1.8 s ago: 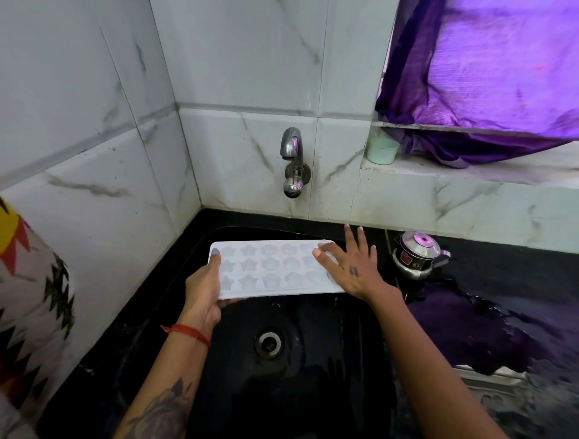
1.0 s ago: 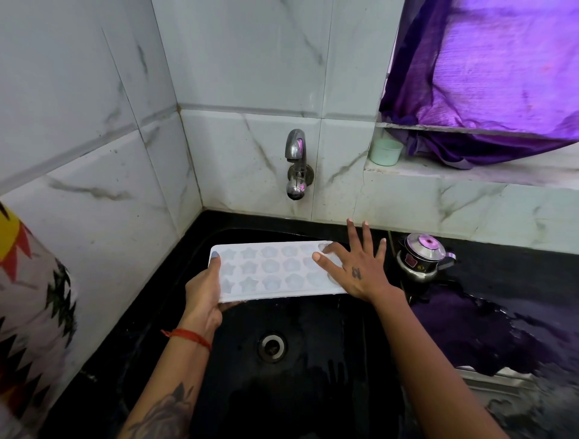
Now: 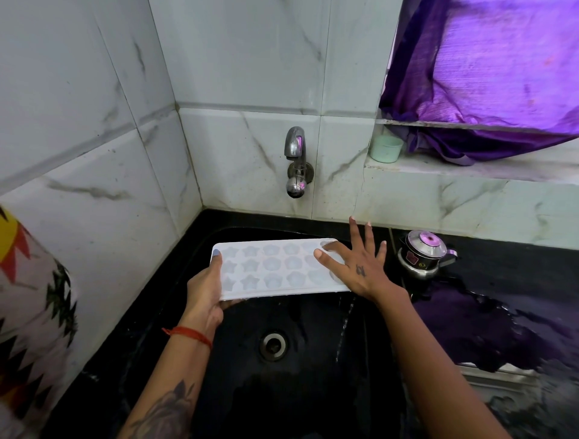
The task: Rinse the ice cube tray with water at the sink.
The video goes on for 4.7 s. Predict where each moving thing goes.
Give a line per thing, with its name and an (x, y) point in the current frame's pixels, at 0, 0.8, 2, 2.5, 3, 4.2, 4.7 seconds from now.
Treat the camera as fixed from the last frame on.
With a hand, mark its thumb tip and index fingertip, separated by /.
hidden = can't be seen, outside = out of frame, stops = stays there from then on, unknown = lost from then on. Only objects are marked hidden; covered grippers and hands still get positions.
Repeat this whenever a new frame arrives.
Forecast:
right hand: (316, 253)/(318, 248) (319, 254)/(320, 253) (300, 262)/(305, 251) (299, 264)/(304, 246) (302, 265)/(309, 253) (308, 269)/(312, 254) (309, 271)/(311, 255)

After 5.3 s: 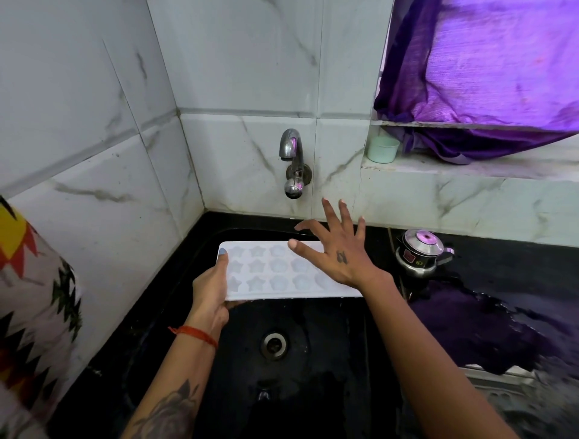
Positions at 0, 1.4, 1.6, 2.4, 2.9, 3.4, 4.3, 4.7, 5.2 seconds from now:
right hand: (292, 241)/(294, 229) (287, 269)/(292, 254) (286, 268)/(291, 252) (289, 270)/(295, 255) (288, 267)/(292, 253) (290, 269)/(297, 257) (272, 261)/(279, 248) (274, 274)/(278, 255) (271, 272)/(276, 252)

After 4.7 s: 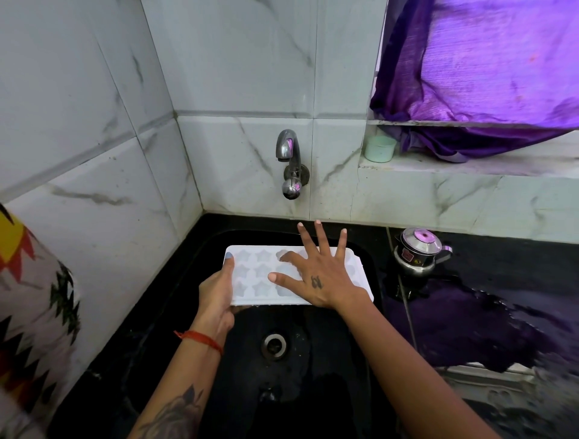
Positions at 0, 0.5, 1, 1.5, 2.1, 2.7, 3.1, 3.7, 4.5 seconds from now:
right hand: (272, 274)/(276, 255) (268, 273)/(274, 253) (274, 272)/(279, 255) (273, 270)/(279, 255) (274, 268)/(280, 254) (280, 258)/(288, 246) (259, 257)/(270, 244) (256, 272)/(267, 256) (260, 271)/(268, 256)

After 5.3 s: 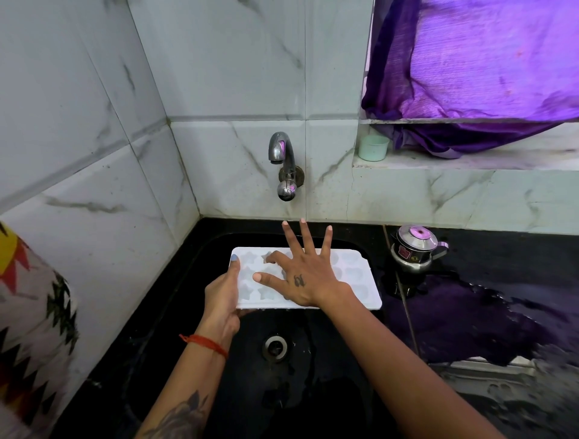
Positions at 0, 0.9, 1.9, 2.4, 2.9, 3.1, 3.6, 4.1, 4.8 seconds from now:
white ice cube tray: (302, 277) (304, 278) (304, 283) (305, 282) (303, 281) (301, 282) (291, 273) (287, 270) (283, 271)
left hand: (238, 253)/(251, 264) (240, 255)/(250, 265) (243, 255)/(255, 269) (241, 254)/(254, 266) (241, 255)/(253, 267) (237, 257)/(249, 268) (227, 254)/(239, 265) (224, 251)/(235, 263) (221, 252)/(232, 264)
right hand: (255, 273)/(264, 258) (250, 250)/(253, 239) (235, 268)/(242, 265) (235, 267)/(245, 262) (240, 265)/(245, 261) (251, 257)/(253, 250) (318, 247)/(319, 236) (327, 269)/(331, 261) (322, 271)/(331, 266)

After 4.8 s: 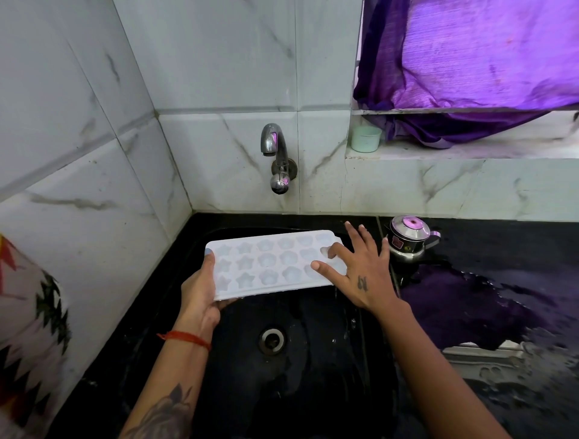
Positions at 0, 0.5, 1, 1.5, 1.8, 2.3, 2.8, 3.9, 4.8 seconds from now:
right hand: (318, 263)/(326, 257) (314, 265)/(318, 255) (315, 267)/(323, 260) (314, 271)/(319, 260) (314, 273)/(325, 264) (314, 273)/(319, 259) (313, 274)/(324, 264) (314, 274)/(326, 261) (298, 279)/(303, 263)

